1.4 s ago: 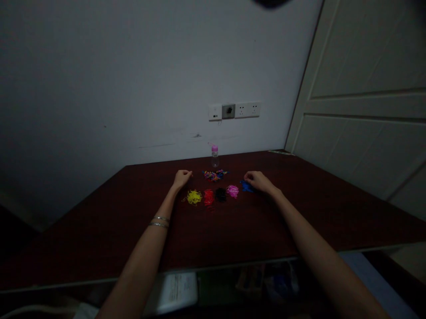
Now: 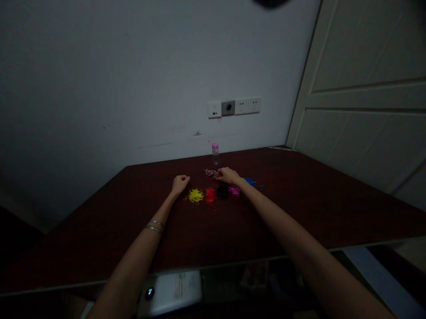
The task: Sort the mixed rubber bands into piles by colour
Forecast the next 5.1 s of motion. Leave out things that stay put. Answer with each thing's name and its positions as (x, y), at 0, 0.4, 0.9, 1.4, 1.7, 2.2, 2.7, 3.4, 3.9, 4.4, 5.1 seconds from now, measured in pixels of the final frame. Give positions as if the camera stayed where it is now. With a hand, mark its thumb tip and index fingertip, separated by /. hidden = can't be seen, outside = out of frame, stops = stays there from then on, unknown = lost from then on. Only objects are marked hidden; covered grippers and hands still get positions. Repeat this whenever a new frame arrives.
red rubber band: hidden hidden (217, 172) (220, 155) (220, 160) (212, 190) hidden hidden hidden hidden hidden
left hand: (189, 177)/(190, 183) (189, 178)/(190, 183) (190, 178)/(190, 183) (190, 177)/(190, 183) (190, 177)/(190, 182) (190, 177)/(190, 183) (191, 177)/(191, 181) (209, 178)/(210, 177) stops
right hand: (217, 179)/(219, 178) (215, 178)/(218, 178) (217, 174)/(217, 174) (220, 153)/(220, 154) (220, 159)/(220, 160) (213, 189)/(212, 190) (229, 175)/(229, 175) (236, 170)/(234, 171) stops

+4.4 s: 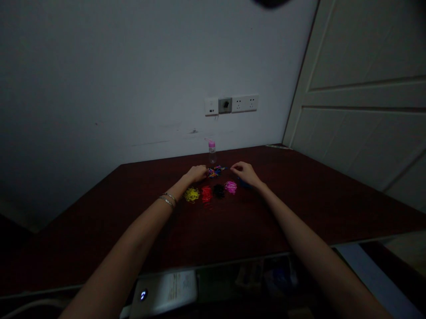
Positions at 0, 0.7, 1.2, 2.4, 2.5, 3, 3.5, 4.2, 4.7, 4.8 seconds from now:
red rubber band: hidden hidden (206, 172) (204, 184) (203, 185) (206, 186) hidden hidden hidden hidden
right hand: (232, 169)/(231, 169) (232, 170)/(231, 170) (232, 169)/(231, 170) (232, 171)/(230, 171) (232, 171)/(230, 171) (233, 171)/(231, 171) (233, 171)/(231, 171) (233, 173)/(231, 172) (228, 174)/(226, 174) (225, 174)/(223, 174)

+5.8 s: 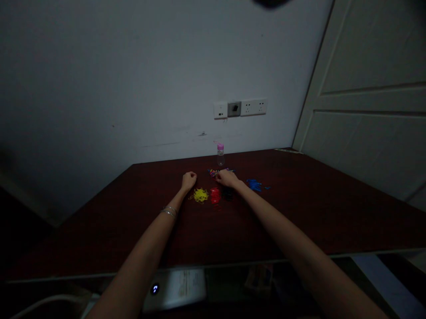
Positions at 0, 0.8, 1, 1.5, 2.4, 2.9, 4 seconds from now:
left hand: (195, 176)/(197, 176) (195, 177)/(197, 177) (194, 177)/(197, 177) (195, 177)/(197, 177) (195, 177)/(198, 177) (206, 176)/(205, 177) (210, 176)/(210, 176)
right hand: (217, 179)/(218, 181) (221, 179)/(221, 180) (220, 184)/(219, 185) (218, 185)/(216, 187) (270, 170)/(269, 168) (275, 174)/(275, 173) (275, 175)/(274, 173)

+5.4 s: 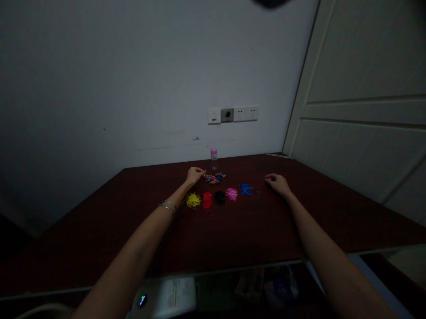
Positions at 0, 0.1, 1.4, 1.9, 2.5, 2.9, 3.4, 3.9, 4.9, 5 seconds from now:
pink rubber band: (205, 172) (209, 171) (226, 183) hidden hidden hidden hidden hidden hidden hidden
blue rubber band: hidden hidden hidden hidden hidden hidden hidden (214, 183) (248, 181) (249, 183)
left hand: (206, 172)/(205, 174) (209, 172)/(209, 173) (224, 182)/(225, 183) (191, 173)/(192, 177) (190, 175)/(191, 179) stops
right hand: (266, 180)/(265, 178) (266, 180)/(265, 178) (266, 180)/(264, 179) (265, 180)/(264, 179) (245, 176)/(244, 176) (218, 185)/(219, 184) (214, 184)/(216, 184) (214, 183)/(216, 183) (249, 178)/(247, 179) (250, 182)/(249, 182)

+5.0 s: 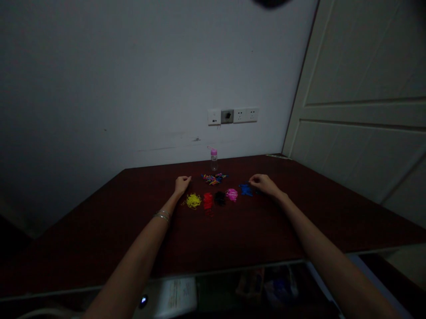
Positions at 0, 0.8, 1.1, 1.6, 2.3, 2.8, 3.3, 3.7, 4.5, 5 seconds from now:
blue rubber band: hidden hidden hidden hidden (203, 175) (199, 176) (200, 169) (208, 175) (242, 188) hidden
left hand: (191, 177)/(192, 182) (192, 179)/(192, 181) (195, 178)/(195, 178) (200, 175)/(202, 173) (201, 176)/(202, 176) (198, 174)/(199, 175) (198, 169)/(200, 169) (208, 175)/(209, 176) (240, 188)/(242, 189) (221, 173)/(221, 176)

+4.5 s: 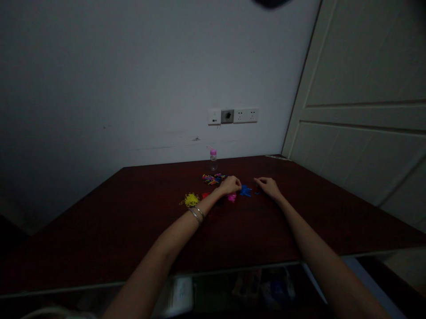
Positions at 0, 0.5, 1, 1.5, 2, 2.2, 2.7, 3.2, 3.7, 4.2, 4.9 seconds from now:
black rubber band: hidden hidden hidden hidden hidden hidden hidden (218, 182) (221, 172) (222, 192) hidden
left hand: (238, 188)/(241, 189) (220, 172)/(220, 176) (189, 173)/(191, 177) stops
right hand: (255, 179)/(254, 184) (255, 179)/(255, 185) (255, 180)/(255, 185) (249, 180)/(247, 181) (221, 185)/(221, 185) (216, 186)/(219, 184) (217, 185)/(218, 182) (220, 181)/(220, 182) (221, 169)/(221, 170) (223, 190)/(222, 192) (227, 186)/(227, 187)

